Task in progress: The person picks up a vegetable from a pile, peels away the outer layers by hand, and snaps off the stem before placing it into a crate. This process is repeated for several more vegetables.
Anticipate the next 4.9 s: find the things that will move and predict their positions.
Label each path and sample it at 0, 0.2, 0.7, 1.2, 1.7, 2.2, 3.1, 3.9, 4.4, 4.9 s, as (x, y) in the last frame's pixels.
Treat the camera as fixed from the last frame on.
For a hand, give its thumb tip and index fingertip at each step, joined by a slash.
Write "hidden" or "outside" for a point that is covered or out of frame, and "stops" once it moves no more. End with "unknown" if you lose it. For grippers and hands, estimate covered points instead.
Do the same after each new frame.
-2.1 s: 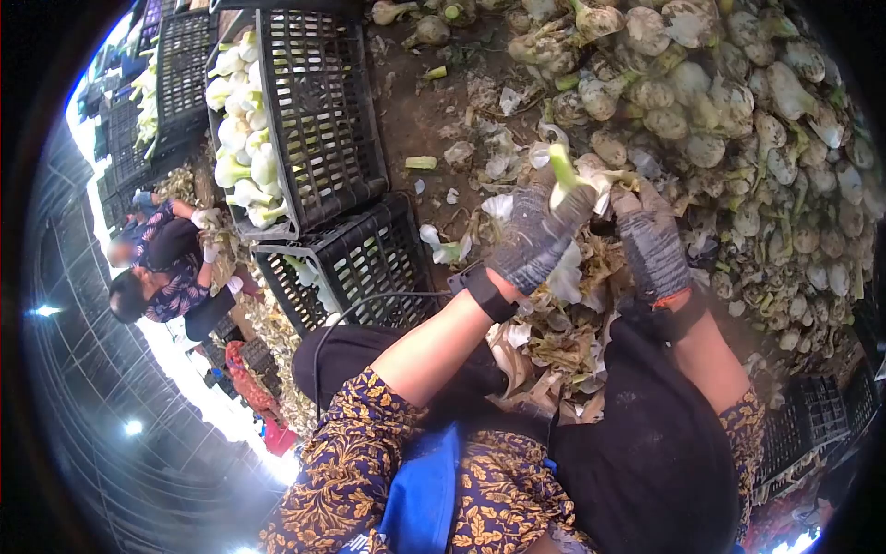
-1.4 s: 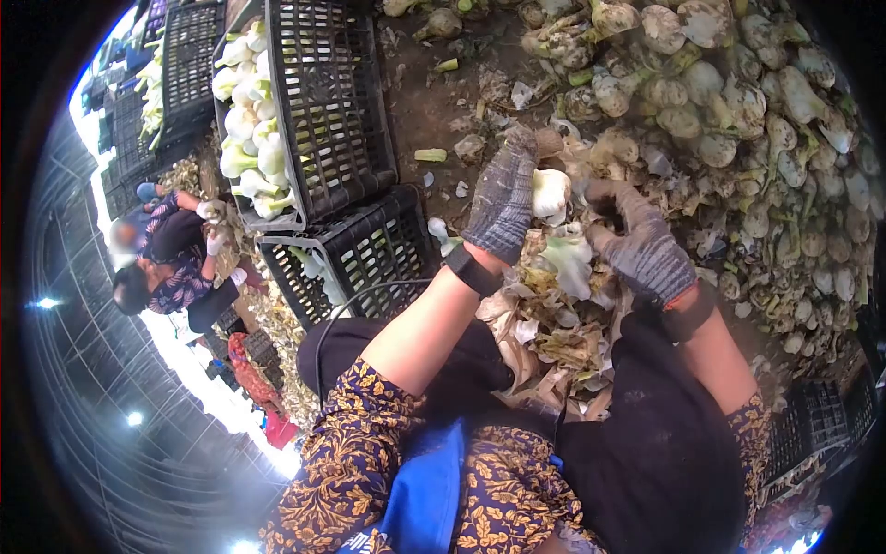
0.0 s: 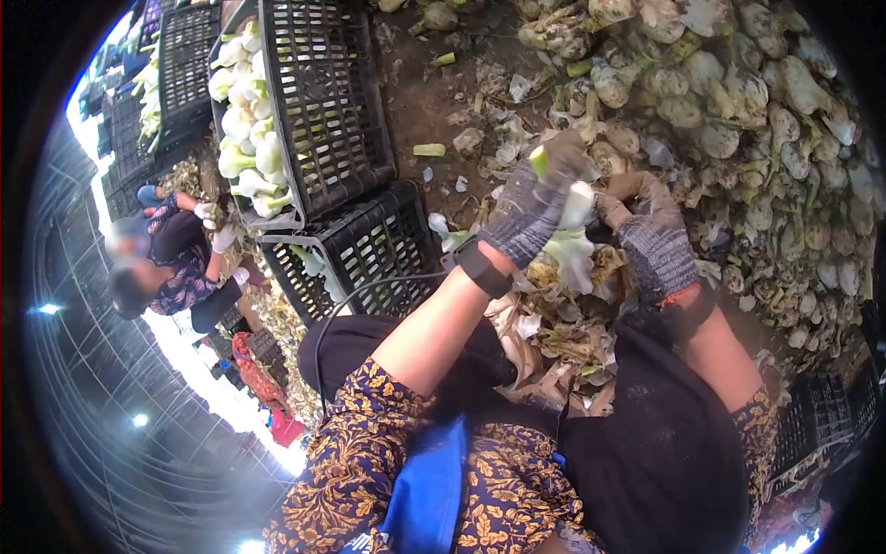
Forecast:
garlic bulb with green stem: (572, 199) (557, 189) (570, 206) (572, 211) (571, 205) (574, 199) (564, 200) (569, 204) (574, 206) (561, 196)
left hand: (562, 158)/(573, 156) (559, 161)/(560, 149) (565, 170)/(577, 154) (570, 185)/(580, 166) (556, 186)/(560, 157) (576, 168)/(575, 152) (545, 147)/(565, 149) (565, 175)/(571, 155) (572, 178)/(577, 153) (541, 144)/(565, 153)
right hand: (603, 204)/(605, 193) (625, 184)/(626, 171) (602, 222)/(582, 197) (598, 209)/(585, 212) (604, 213)/(597, 206) (600, 210)/(595, 203) (601, 205)/(587, 202) (606, 201)/(586, 199) (613, 199)/(590, 201) (613, 203)/(598, 199)

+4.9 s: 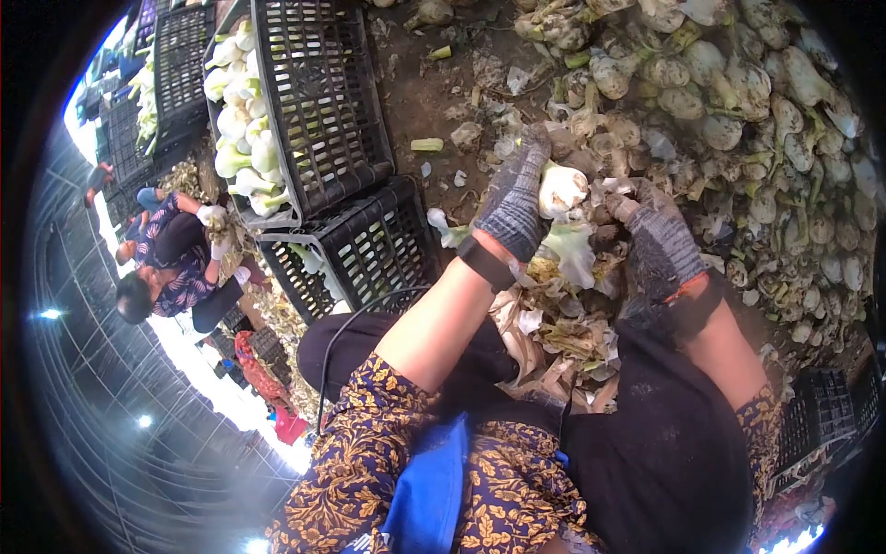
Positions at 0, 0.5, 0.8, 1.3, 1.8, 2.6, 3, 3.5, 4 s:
garlic bulb with green stem: (561, 190) (556, 190) (561, 189) (564, 190) (551, 174) (567, 179) (560, 175) (576, 192) (563, 185)
left hand: (539, 136)/(564, 146) (543, 139)/(560, 141) (534, 131)/(553, 134) (530, 125)/(567, 137) (506, 117)/(544, 129) (509, 114)/(566, 124) (518, 106)/(558, 129) (530, 117)/(577, 134) (524, 117)/(568, 137)
right hand: (614, 196)/(599, 192) (591, 237)/(581, 223) (615, 191)/(593, 202) (608, 206)/(587, 196) (599, 232)/(584, 224) (601, 217)/(588, 203) (588, 242)/(581, 233) (614, 197)/(588, 189) (603, 209)/(595, 180)

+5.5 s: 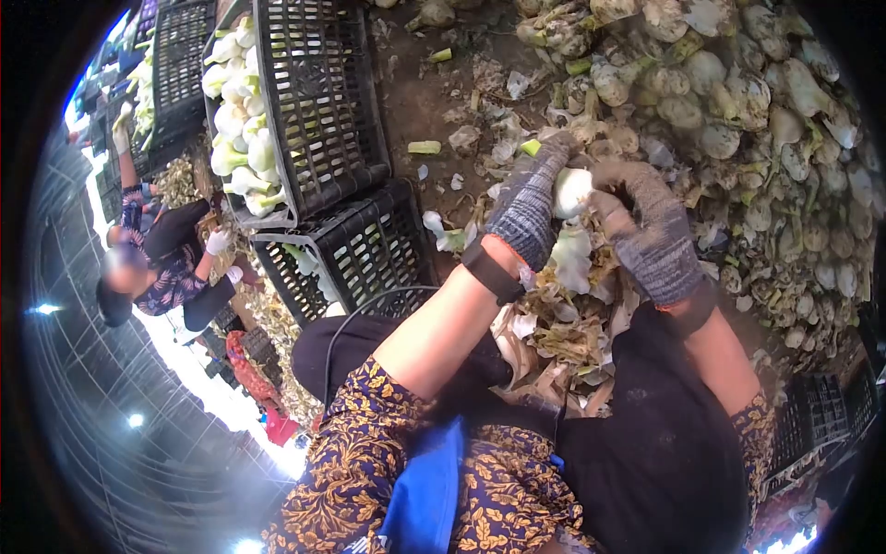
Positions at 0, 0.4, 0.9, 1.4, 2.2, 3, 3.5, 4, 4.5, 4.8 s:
garlic bulb with green stem: hidden hidden hidden outside outside (588, 160) (590, 190) (591, 197) (573, 203) (574, 187)
left hand: (559, 149)/(567, 144) (546, 141)/(556, 146) (569, 157)/(579, 160) (567, 158)/(571, 157) outside (588, 148)/(570, 122) (575, 184)/(570, 154) (567, 185)/(567, 159) (542, 156)/(573, 175) (591, 195)/(551, 145)
right hand: (608, 200)/(608, 174) (616, 192)/(595, 209) (600, 202)/(590, 190) (606, 211)/(604, 183) (607, 216)/(609, 202) (596, 183)/(602, 138) (624, 204)/(607, 184) (619, 215)/(602, 185) (603, 206)/(607, 202) (616, 193)/(615, 187)

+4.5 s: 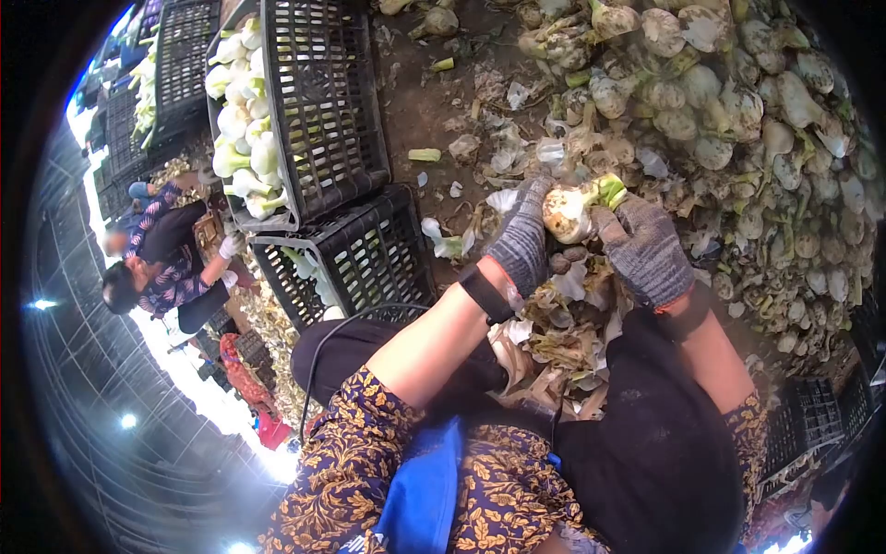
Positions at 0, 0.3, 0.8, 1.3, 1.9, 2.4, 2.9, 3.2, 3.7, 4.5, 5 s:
garlic bulb with green stem: (570, 212) (571, 196) (575, 202) (577, 198) (563, 186) (486, 154) (541, 207) (549, 221) (551, 209) (545, 204) (551, 201)
left hand: (542, 167)/(570, 185) (588, 205)/(551, 156) (566, 181)/(587, 179) (571, 184)/(581, 180) (530, 147)/(563, 158) (464, 127)/(489, 127) (530, 167)/(546, 164) (545, 190)/(559, 182) (545, 192)/(546, 176) (530, 178)/(545, 171) (519, 166)/(544, 168)
right hand: (599, 215)/(603, 212) (612, 204)/(611, 197) (620, 195)/(610, 193) (628, 191)/(614, 192) (649, 178)/(623, 176) (575, 261)/(567, 229) (595, 199)/(569, 209) (587, 210)/(569, 216) (605, 207)/(603, 196) (625, 196)/(593, 187) (626, 188)/(618, 180)

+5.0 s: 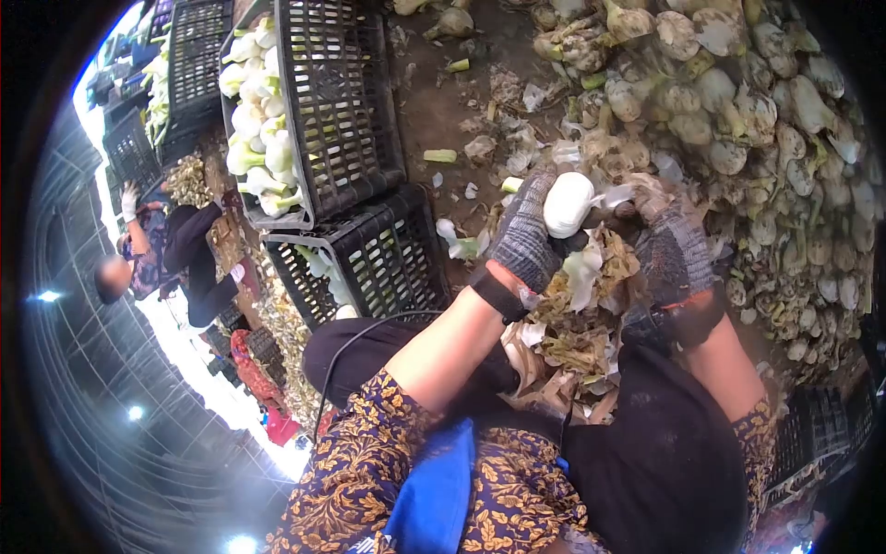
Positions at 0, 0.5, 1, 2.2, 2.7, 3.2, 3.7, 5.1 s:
garlic bulb with green stem: (566, 204) (483, 115) hidden hidden hidden hidden hidden hidden
garlic bulb with green stem: (455, 22) (455, 22) (455, 19) (583, 197) (585, 204) (585, 197) (581, 201) (568, 214)
left hand: (535, 168)/(560, 171) (446, 61)/(479, 70) (458, 6)/outside (600, 194)/(601, 177) (582, 206)/(585, 171) (600, 194)/(589, 173) (606, 202)/(601, 200) (577, 188)/(578, 173)
right hand: (642, 192)/(633, 183) (579, 265)/(579, 245) (610, 244)/(601, 244) (630, 223)/(615, 197) (626, 223)/(613, 208) (638, 207)/(629, 195) (641, 204)/(635, 189) (600, 224)/(592, 221)

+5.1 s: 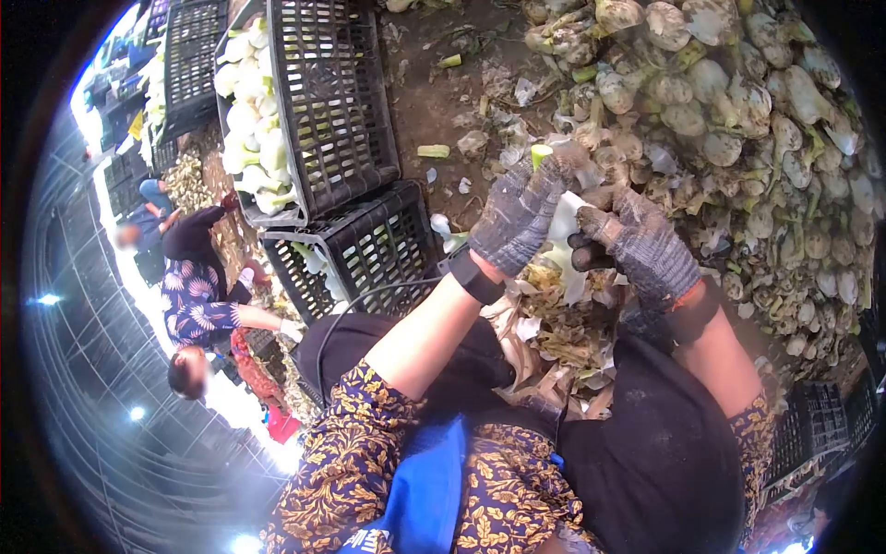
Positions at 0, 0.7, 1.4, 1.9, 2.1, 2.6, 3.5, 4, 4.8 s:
garlic bulb with green stem: (559, 208) (558, 199) (564, 193) (445, 88) hidden hidden hidden hidden hidden
garlic bulb with green stem: hidden hidden hidden outside outside outside (588, 191) (588, 210) (576, 191)
left hand: (566, 180)/(568, 166) (567, 169)/(559, 163) (550, 169)/(556, 161) (418, 42)/(442, 46) unknown
right hand: (589, 217)/(582, 214) (589, 205)/(589, 203) (651, 178)/(650, 163) (599, 215)/(589, 202) (594, 226)/(585, 212) (629, 224)/(617, 214) (589, 215)/(591, 184) (615, 221)/(591, 197) (625, 191)/(619, 183)

